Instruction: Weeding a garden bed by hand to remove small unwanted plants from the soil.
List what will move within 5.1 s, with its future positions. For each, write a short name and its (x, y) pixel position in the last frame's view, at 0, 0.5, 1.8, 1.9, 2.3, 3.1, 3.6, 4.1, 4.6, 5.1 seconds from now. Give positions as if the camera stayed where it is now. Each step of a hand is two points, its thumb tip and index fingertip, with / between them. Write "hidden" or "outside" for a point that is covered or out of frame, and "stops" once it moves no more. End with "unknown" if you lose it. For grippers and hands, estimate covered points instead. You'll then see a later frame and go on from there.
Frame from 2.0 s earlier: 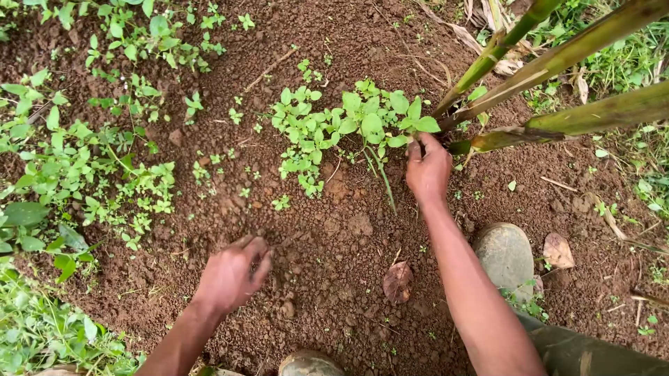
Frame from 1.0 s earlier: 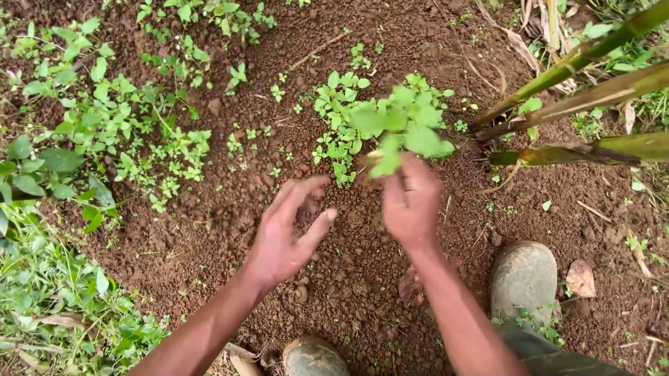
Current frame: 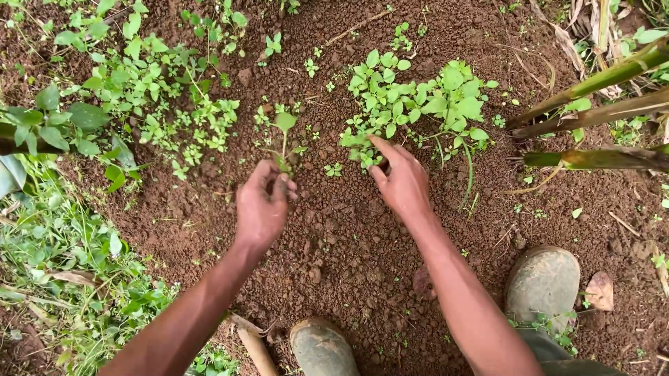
bunch of broad-leaved green weeds: (283, 141) (306, 154) (285, 147) (292, 149) (305, 161) (301, 164) (299, 157) (312, 167) (298, 167) (303, 170)
left hand: (281, 183)/(291, 177) (291, 198)/(302, 193) (280, 182)/(293, 178) (285, 185)/(295, 182) (292, 188)/(304, 186) (285, 194)/(296, 190) (296, 189)/(301, 183) (297, 190)/(303, 183) (284, 195)/(292, 191) (289, 197)/(294, 193)
right hand: (373, 173)/(371, 138) (379, 168)/(374, 155) (335, 178)/(331, 170) (335, 175)/(330, 170) (307, 184)/(308, 180) (367, 144)/(359, 135) (321, 187)/(317, 184) (317, 192)/(312, 184) (348, 148)/(344, 139) (390, 159)/(386, 152)

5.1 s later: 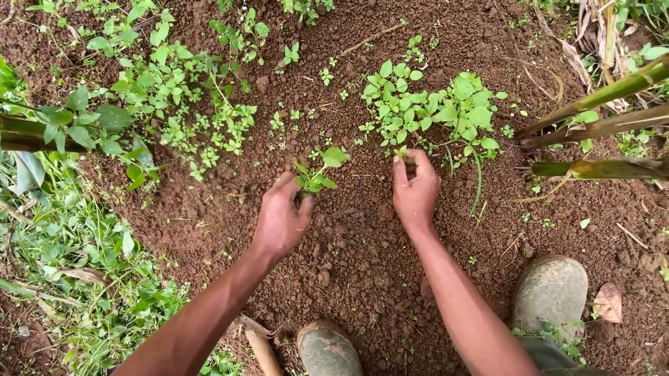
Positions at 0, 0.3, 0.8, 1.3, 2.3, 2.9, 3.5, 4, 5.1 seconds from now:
bunch of broad-leaved green weeds: (318, 173) (320, 176) (321, 176) (323, 153) (322, 173) (323, 177) (323, 179) (322, 172) (315, 163)
leafy weed with a long grass blade: (467, 110) (467, 110) (467, 110) (467, 110) (460, 108) (468, 114) (451, 110) (486, 123) (356, 139)
left hand: (304, 199)/(309, 195) (306, 203)/(309, 194) (311, 202)/(317, 193) (312, 183)/(320, 175) (311, 200)/(318, 195) (309, 203)/(314, 195) (312, 203)/(316, 196) (306, 201)/(314, 196) (313, 187)/(311, 172)
right hand: (402, 165)/(399, 158) (394, 150)/(398, 142) (399, 148)/(395, 143) (339, 180)/(336, 166) (449, 158)/(445, 149) (479, 147)/(469, 141) (444, 135)/(455, 126) (454, 150)/(456, 148) (338, 191)/(334, 164)

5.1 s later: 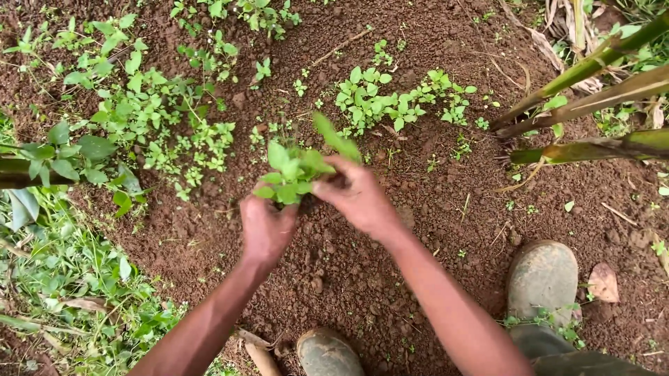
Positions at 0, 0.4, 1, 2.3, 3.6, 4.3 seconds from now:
bunch of broad-leaved green weeds: (293, 172) (283, 169) (291, 170) (296, 164) (126, 245) hidden
left hand: (295, 196)/(292, 181) (285, 200)/(282, 186) (290, 205)/(289, 186) (287, 201)/(288, 181) (327, 281)/(332, 269) (299, 222)/(271, 182)
right hand: (317, 198)/(311, 172) (399, 127)/(399, 112) (382, 123)/(389, 108) (300, 193)/(295, 176) (173, 274)/(145, 226) (327, 188)/(319, 187)

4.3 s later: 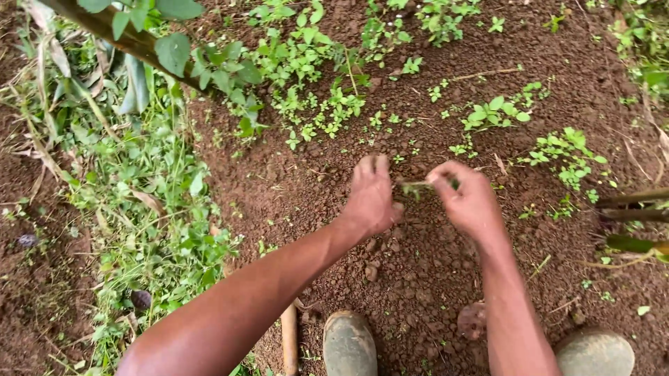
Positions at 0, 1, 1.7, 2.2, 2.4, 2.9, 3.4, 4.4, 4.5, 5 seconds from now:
bunch of small green weed seedlings: (493, 114) (493, 114) (493, 114) (493, 114) (493, 114) (493, 114) (491, 117) (472, 117) (470, 120) (498, 109)
left hand: (394, 208)/(383, 163) (396, 233)/(389, 230) (394, 234)/(390, 226) (391, 234)/(387, 225) (393, 237)/(390, 224) (392, 235)/(389, 224) (388, 231)/(381, 225) (393, 230)/(387, 224) (392, 229)/(386, 224) (387, 229)/(381, 226)
right hand: (441, 189)/(432, 186) (482, 156)/(490, 137) (533, 157)/(527, 150) (476, 163)/(472, 157) (480, 163)/(473, 157) (458, 158)/(457, 148) (475, 147)/(476, 137) (488, 128)/(480, 122) (485, 140)/(477, 132) (501, 125)/(506, 115)

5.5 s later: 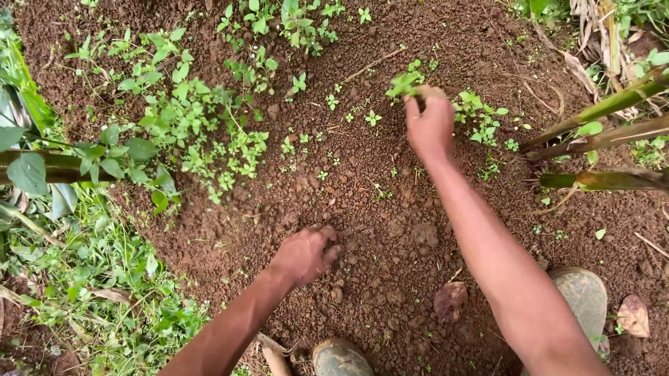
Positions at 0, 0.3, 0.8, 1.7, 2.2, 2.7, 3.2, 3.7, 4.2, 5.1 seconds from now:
bunch of small green weed seedlings: (405, 85) (383, 93) (447, 149) (482, 128) (500, 124) (479, 107) (471, 107) (510, 102) (446, 125) (366, 167)
left hand: (332, 248)/(329, 245) (333, 239)/(332, 238) (362, 133)/(364, 117) (344, 184)/(349, 176) (343, 211)/(349, 203) (338, 226)/(344, 218) (343, 222)/(351, 215) (355, 206)/(368, 197) (355, 197)/(367, 187) (342, 179)/(344, 171)
right hand: (412, 98)/(407, 93) (393, 104)/(389, 101) (443, 165)/(443, 156) (467, 144)/(489, 133) (485, 147)/(491, 136) (477, 130)/(484, 116) (471, 127)/(474, 113) (498, 119)/(500, 104) (446, 142)/(448, 121) (351, 179)/(361, 163)

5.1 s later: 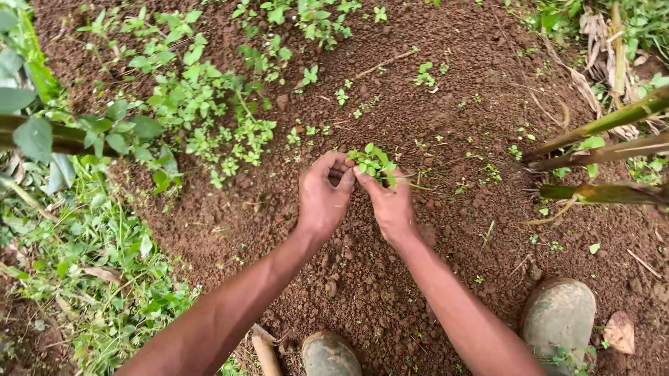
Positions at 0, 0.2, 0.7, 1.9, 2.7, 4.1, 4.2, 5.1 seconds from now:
bunch of small green weed seedlings: (374, 164) (379, 151) (79, 240) hidden hidden hidden hidden hidden
left hand: (349, 173)/(352, 166) (354, 176)/(341, 166) (341, 269)/(335, 264) (393, 181)/(402, 174) (405, 156)/(400, 165) (353, 192)/(352, 205) (372, 207)/(373, 214) (343, 232)/(334, 231)
right hand: (358, 174)/(369, 160) (365, 157)/(370, 147) (153, 240)/(154, 141) (430, 181)/(424, 168) (491, 170)/(499, 167) (409, 56)/(407, 59) (369, 30)/(382, 32) (262, 190)/(272, 190)

